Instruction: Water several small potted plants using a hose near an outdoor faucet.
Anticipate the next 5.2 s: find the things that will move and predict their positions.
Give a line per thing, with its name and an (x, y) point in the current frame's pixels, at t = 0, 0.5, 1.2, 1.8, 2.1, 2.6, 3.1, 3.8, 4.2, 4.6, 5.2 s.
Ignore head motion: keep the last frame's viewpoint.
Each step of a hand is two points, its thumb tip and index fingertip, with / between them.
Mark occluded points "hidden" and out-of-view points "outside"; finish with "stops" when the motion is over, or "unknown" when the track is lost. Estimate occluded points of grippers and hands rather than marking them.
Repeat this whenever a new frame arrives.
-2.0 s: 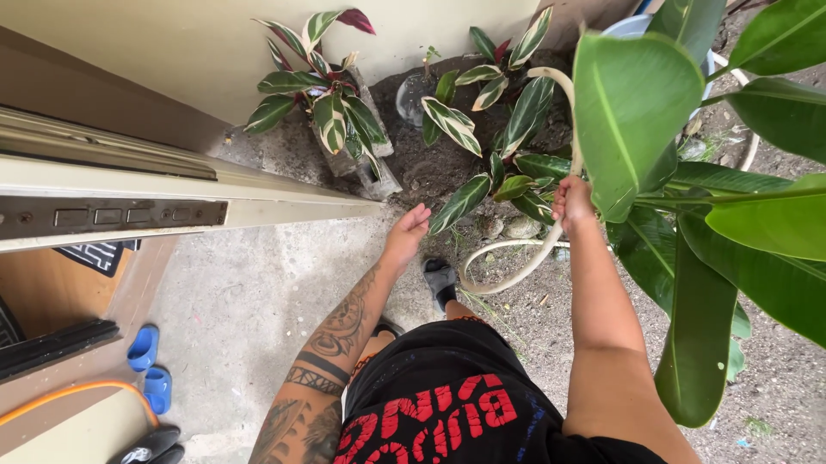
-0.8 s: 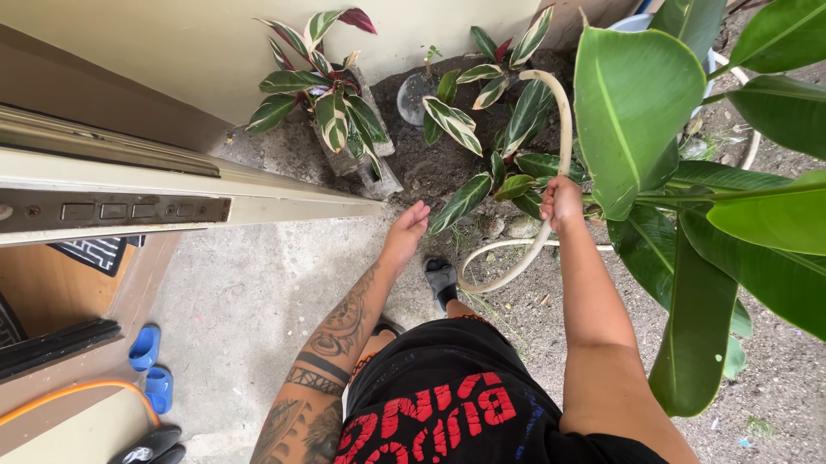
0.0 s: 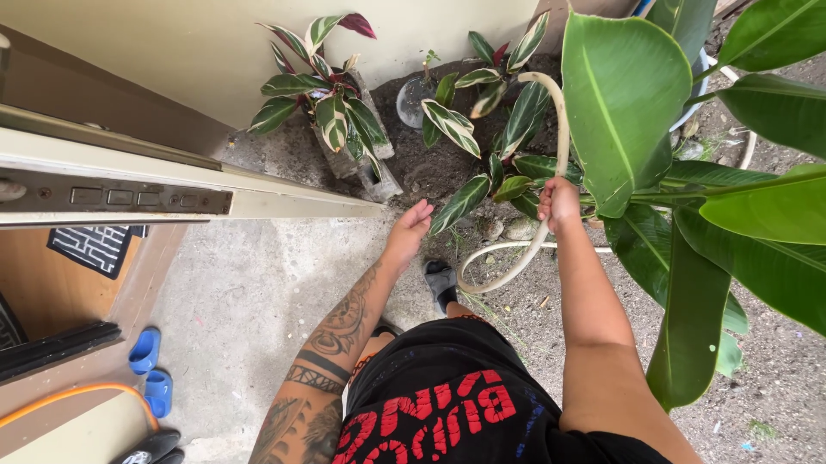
left hand: (427, 219)/(426, 199) (428, 220)/(425, 200) (424, 222)/(421, 201) (423, 222)/(421, 201) (422, 222)/(420, 202) (420, 229)/(418, 208) (424, 231)/(423, 209) (436, 242)/(436, 223) (441, 243)/(441, 224) stops
right hand: (550, 179)/(551, 189) (550, 180)/(551, 191) (545, 178)/(546, 189) (545, 178)/(547, 190) (543, 177)/(544, 189) (544, 176)/(545, 187) (538, 180)/(542, 189) (540, 177)/(541, 185) (530, 189)/(534, 195) stops

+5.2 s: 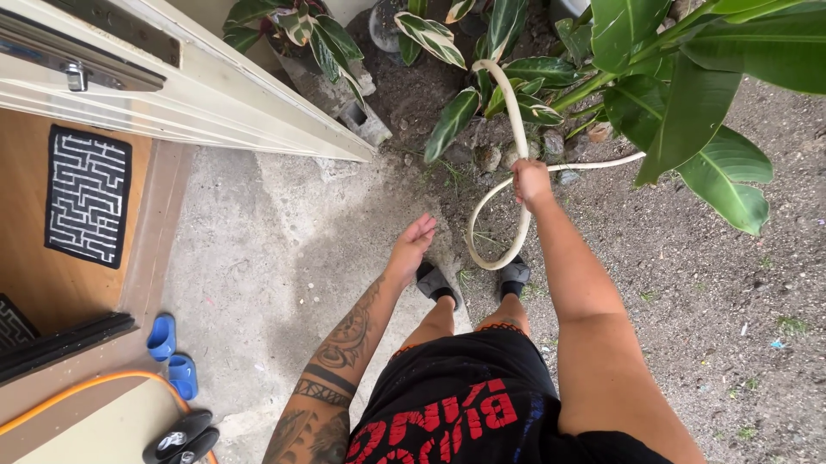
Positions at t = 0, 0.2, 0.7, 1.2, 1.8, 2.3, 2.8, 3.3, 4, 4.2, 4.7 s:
cream garden hose: (524, 219) (524, 221) (524, 218) (518, 216) (515, 216) (514, 212) (514, 208) (517, 206) (480, 177) (460, 169) (439, 161)
left hand: (429, 234)/(427, 213) (429, 234)/(427, 214) (430, 234)/(428, 213) (430, 232)/(428, 213) (431, 229)/(429, 209) (432, 230)/(429, 209) (430, 229)/(427, 209) (431, 229)/(429, 209) (417, 225)/(413, 206) (401, 224)/(395, 205) (394, 225)/(385, 208)
right hand: (513, 163)/(517, 170) (514, 166)/(518, 172) (514, 164)/(519, 170) (507, 161)/(508, 167) (503, 161)/(506, 168) (502, 159)/(503, 164) (502, 154)/(502, 159) (503, 152)/(504, 156) (442, 124)/(445, 130) (417, 121)/(421, 127) (395, 122)/(401, 124)

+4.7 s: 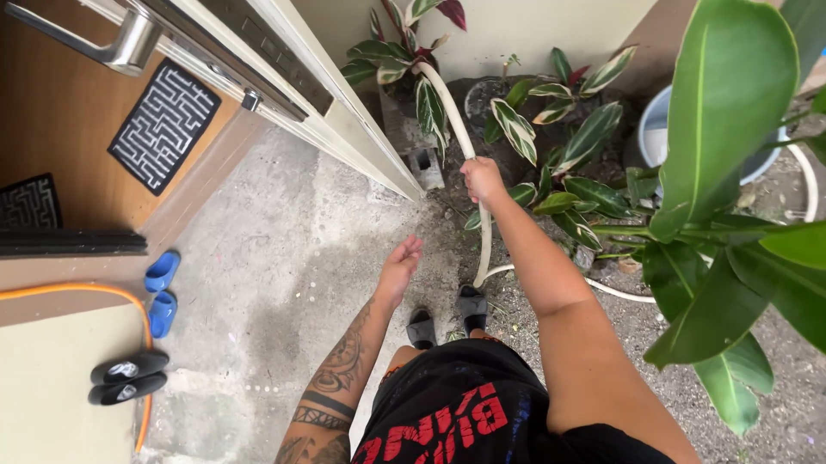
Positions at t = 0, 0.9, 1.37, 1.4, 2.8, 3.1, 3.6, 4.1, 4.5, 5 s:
cream garden hose: (485, 219) (481, 217) (481, 218) (481, 218) (488, 222) (526, 244) (549, 257) (550, 268) (540, 270) (520, 296)
left hand: (416, 255)/(413, 234) (419, 249)/(416, 231) (420, 251)/(417, 233) (420, 251)/(417, 232) (424, 254)/(422, 235) (423, 259)/(422, 239) (419, 266)/(419, 246) (416, 270)/(416, 250) (412, 273)/(412, 252) (416, 274)/(420, 253)
right hand: (463, 166)/(468, 170) (456, 169)/(462, 173) (453, 170)/(460, 174) (453, 170)/(460, 174) (468, 169)/(474, 176) (530, 185)/(535, 194) (574, 202)/(575, 214) (580, 215)/(580, 227) (572, 219)/(571, 230) (545, 249)/(545, 262)

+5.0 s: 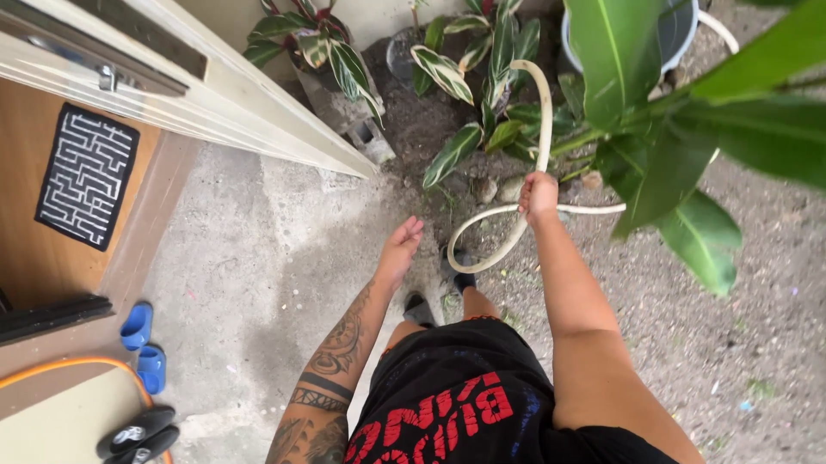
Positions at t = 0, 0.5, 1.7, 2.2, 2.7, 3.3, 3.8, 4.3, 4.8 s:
cream garden hose: (520, 226) (516, 253) (457, 215) (529, 175) (631, 83) outside outside outside outside
left hand: (416, 236)/(414, 216) (431, 250)/(430, 232) (464, 218)/(455, 210) (531, 184)/(526, 166) (630, 94)/(619, 84) outside outside outside outside
right hand: (530, 173)/(533, 185) (533, 200)/(535, 207) (465, 162)/(463, 166) (544, 125)/(544, 129) (650, 22)/(652, 27) outside outside outside outside

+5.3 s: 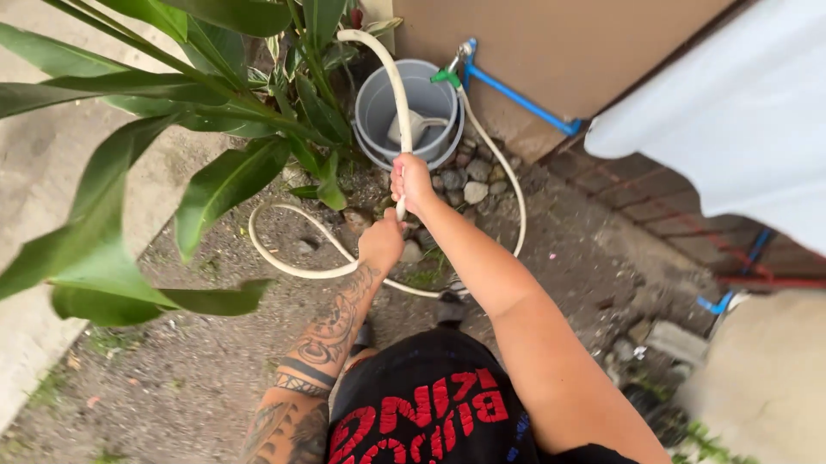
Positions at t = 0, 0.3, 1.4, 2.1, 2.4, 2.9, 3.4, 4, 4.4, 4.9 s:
cream garden hose: (400, 209) (409, 209) (410, 213) (408, 215) (410, 218) (417, 234) stops
left hand: (404, 223)/(393, 222) (410, 223)/(400, 222) (414, 227)/(403, 228) (414, 228)/(401, 229) (415, 230)/(402, 231) (422, 247)/(409, 246) stops
right hand: (396, 163)/(403, 173) (402, 165)/(409, 174) (401, 169)/(409, 178) (396, 171)/(404, 179) (397, 175)/(404, 182) (406, 192)/(411, 198) stops

